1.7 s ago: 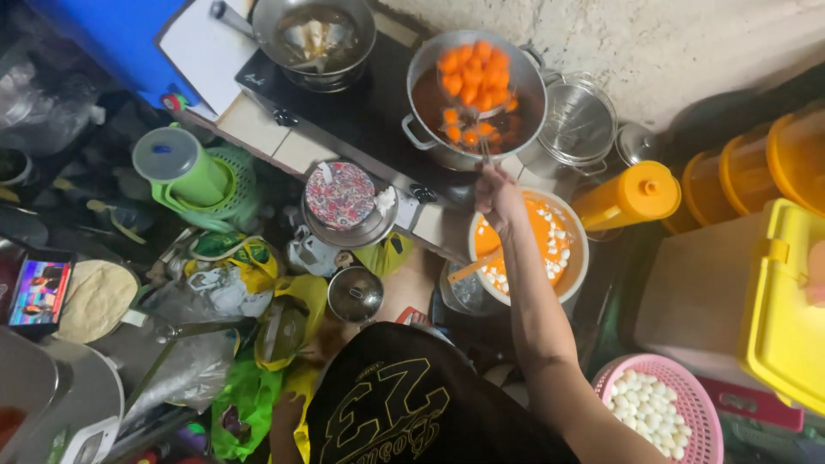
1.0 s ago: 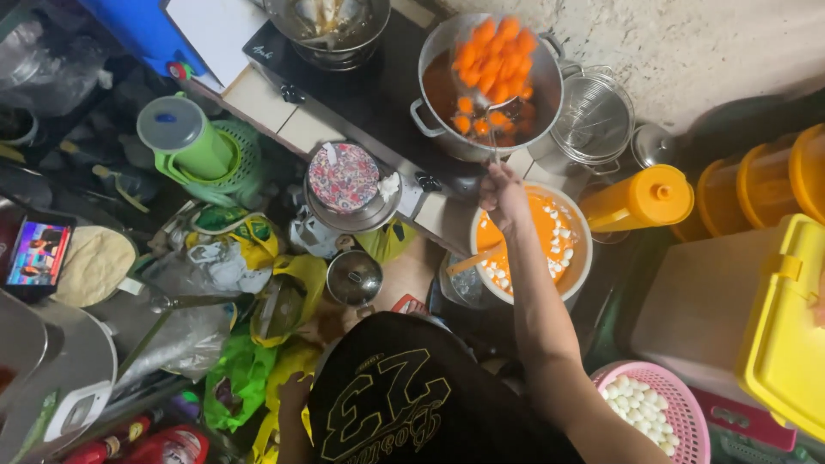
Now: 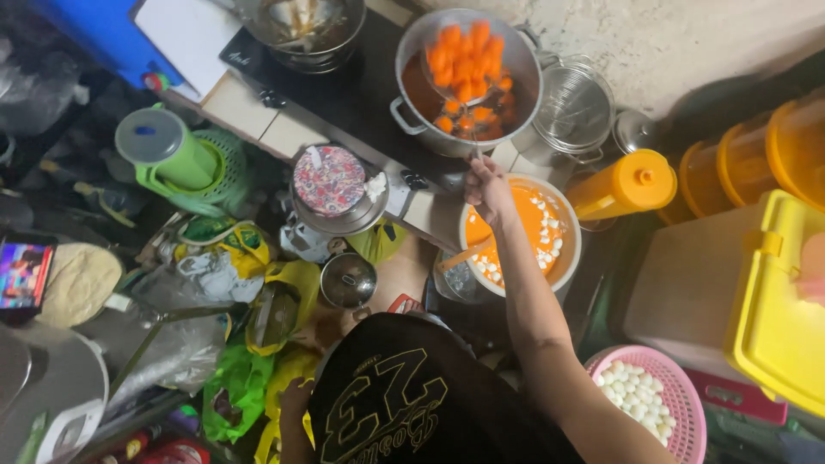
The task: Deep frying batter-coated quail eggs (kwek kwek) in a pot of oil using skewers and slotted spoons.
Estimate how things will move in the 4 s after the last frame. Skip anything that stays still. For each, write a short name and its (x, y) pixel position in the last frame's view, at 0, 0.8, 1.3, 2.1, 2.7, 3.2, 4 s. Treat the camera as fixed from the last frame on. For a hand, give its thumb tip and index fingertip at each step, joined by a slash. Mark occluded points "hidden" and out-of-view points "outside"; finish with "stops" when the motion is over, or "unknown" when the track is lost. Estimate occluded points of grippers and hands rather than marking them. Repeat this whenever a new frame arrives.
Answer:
metal wire skimmer: (469, 106) (484, 85) (495, 83) (481, 109) (485, 93) (476, 98) outside
large batch of fried orange quail eggs: (465, 59) (485, 34) (499, 32) (477, 68) (483, 46) (460, 49) outside
left hand: (315, 380)/(304, 378) (307, 376)/(300, 373) (309, 377)/(301, 375) (312, 377)/(302, 375) (312, 378)/(303, 375) (303, 368)/(297, 370) (264, 401)/(257, 399)
right hand: (474, 163)/(471, 164) (487, 154)/(488, 156) (492, 154)/(494, 154) (484, 160)/(477, 160) (489, 157)/(486, 156) (475, 194)/(470, 193) (55, 375)/(38, 368)

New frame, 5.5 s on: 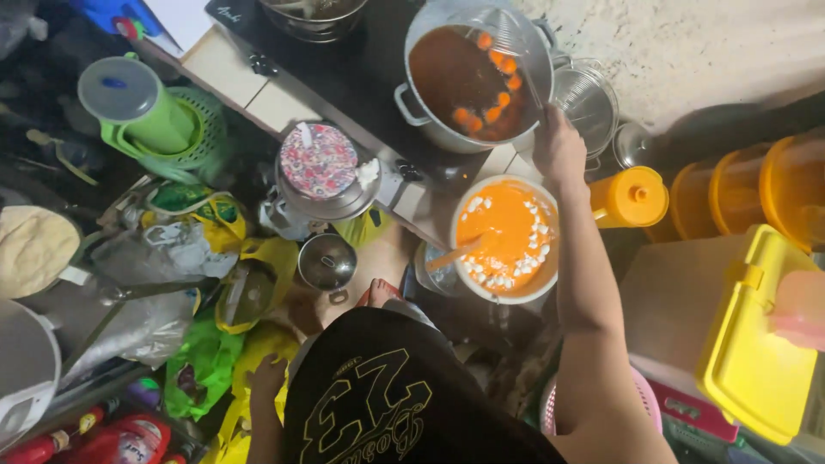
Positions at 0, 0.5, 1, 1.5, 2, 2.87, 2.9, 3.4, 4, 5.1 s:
metal wire skimmer: (526, 71) (520, 50) (541, 88) (494, 119) (517, 105) (498, 91) (495, 91) (489, 116) (484, 96) (503, 90)
small batch of fried orange quail eggs: (494, 93) (494, 93) (480, 115) (436, 101) (453, 74) (448, 61) (446, 61) (435, 91) (450, 60) (471, 55)
left hand: (286, 357)/(278, 352) (320, 369)/(310, 370) (316, 362)/(305, 360) (318, 371)/(310, 364) (316, 356)/(306, 353) (322, 362)/(311, 361) stops
right hand: (541, 120)/(543, 108) (577, 83)/(571, 76) (605, 92)/(623, 101) (537, 128)/(536, 145) (555, 119)/(551, 132) (526, 111)/(529, 130) (524, 112)/(528, 131) (523, 129)/(525, 149) (508, 115)/(512, 135) (527, 113)/(531, 136)

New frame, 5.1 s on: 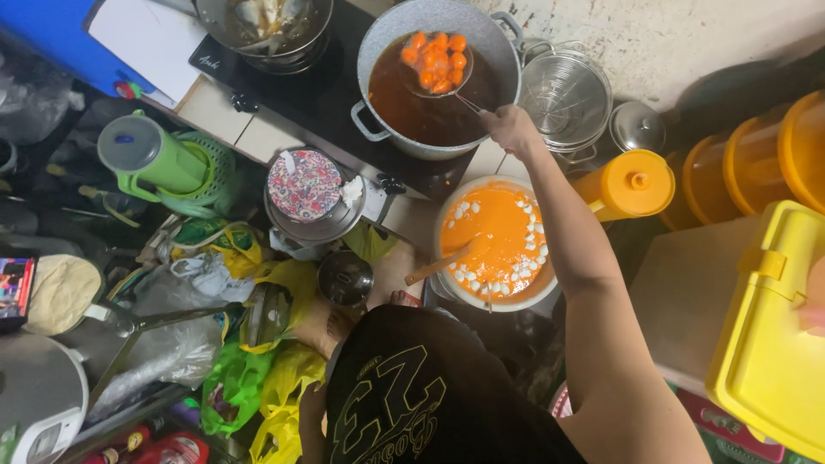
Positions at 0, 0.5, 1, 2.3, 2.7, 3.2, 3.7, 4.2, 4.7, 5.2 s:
metal wire skimmer: (455, 93) (435, 104) (440, 123) (444, 91) (425, 127) (429, 121) (437, 114) (553, 110) (557, 145) (564, 169)
small batch of fried orange quail eggs: (436, 61) (410, 69) (418, 81) (430, 64) (410, 85) (413, 74) (422, 76) (543, 76) (559, 111) hidden
left hand: (328, 379)/(320, 379) (314, 384)/(313, 382) (280, 375)/(278, 371) (263, 373)/(264, 378) (268, 374)/(266, 368) (270, 379)/(268, 374) (278, 380)/(275, 376) (291, 366)/(286, 364) (303, 375)/(299, 372) (313, 323)/(308, 319)
right hand: (484, 112)/(493, 135) (468, 128)/(473, 152) (466, 165)/(471, 188) (457, 150)/(450, 163) (447, 170)/(443, 188) (453, 172)/(448, 185) (461, 174)/(457, 177) (557, 171)/(547, 180) (568, 166)/(566, 184) (530, 283)/(536, 286)

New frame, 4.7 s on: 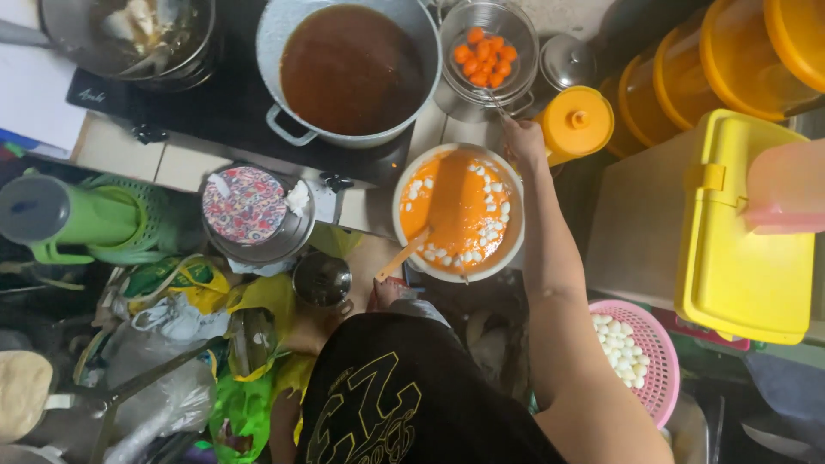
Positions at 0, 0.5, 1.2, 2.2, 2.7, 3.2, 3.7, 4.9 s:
wooden spatula: (404, 254) (404, 254) (414, 238) (426, 225) (418, 233) stops
small metal spoon: (464, 277) (464, 277) (452, 241) (491, 209) (477, 217) (480, 219) (501, 206) (473, 202)
left hand: (304, 386)/(299, 384) (298, 335)/(291, 332) (402, 263)/(403, 241) (394, 258)/(396, 253) (382, 259)/(387, 256) (382, 259)/(383, 260) (388, 262)/(388, 262) (390, 259)/(389, 259)
right hand: (507, 113)/(510, 133) (498, 240)/(505, 240) (456, 233)/(449, 226) (510, 204)/(502, 207) (489, 217)/(481, 218) (492, 213)/(485, 220) (519, 211)/(511, 209) (493, 198)/(484, 198)

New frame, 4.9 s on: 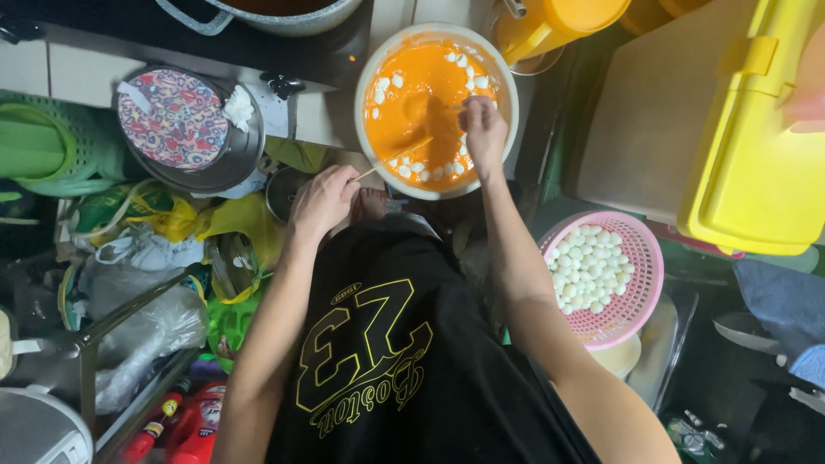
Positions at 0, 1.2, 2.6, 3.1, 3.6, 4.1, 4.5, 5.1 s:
wooden spatula: (391, 159) (380, 148) (392, 137) (380, 137) (395, 144) (388, 144) (382, 141) (382, 135)
small metal spoon: (452, 108) (459, 119) outside outside (484, 79) (422, 80) (458, 88) (458, 120)
batter-coated quail egg: (418, 108) (427, 119) outside outside hidden hidden hidden hidden
left hand: (357, 185)/(356, 184) (353, 176)/(352, 169) (368, 174)/(362, 174) (366, 179)/(361, 169) (367, 180)/(370, 174) (358, 187)/(361, 182) (353, 186)/(356, 180) (353, 182)/(357, 175)
right hand: (477, 102)/(466, 103) (491, 109)/(479, 112) outside outside (512, 34)/(496, 54) (439, 73)/(430, 71) (493, 76)/(479, 80) (483, 110)/(472, 108)

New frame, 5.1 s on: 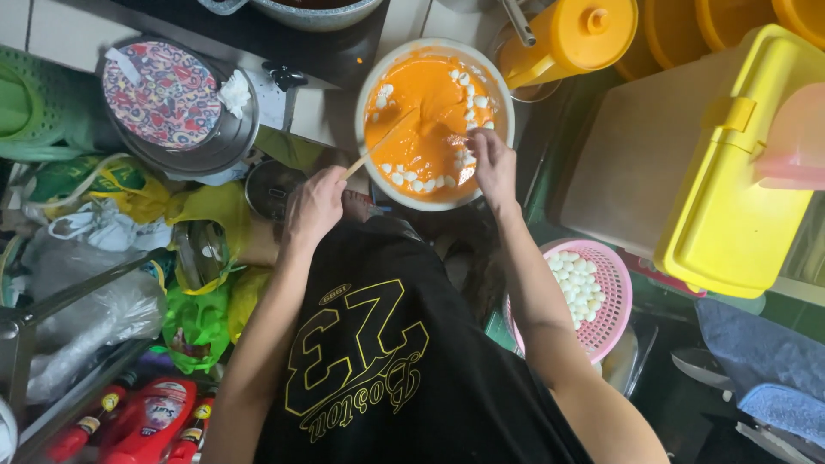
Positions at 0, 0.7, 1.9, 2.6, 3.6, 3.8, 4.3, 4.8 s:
wooden spatula: (380, 142) (391, 163) (383, 151) (392, 144) (387, 149) (389, 145) (387, 152) (386, 159)
small metal spoon: (458, 137) (459, 111) (465, 118) (449, 142) outside outside (476, 90) (424, 98)
batter-coated quail egg: hidden (423, 113) (430, 119) (417, 149) outside outside hidden hidden
left hand: (346, 184)/(350, 178) (353, 189)/(355, 187) (345, 183)/(347, 178) (357, 173)/(358, 167) (358, 179)/(354, 183) (360, 181)/(354, 184) (361, 182)/(362, 170) (353, 190)/(360, 194)
right hand: (483, 131)/(472, 128) (487, 104)/(474, 107) (495, 113)/(480, 114) (487, 119)/(471, 128) outside outside (497, 42)/(490, 61) (437, 92)/(429, 92)

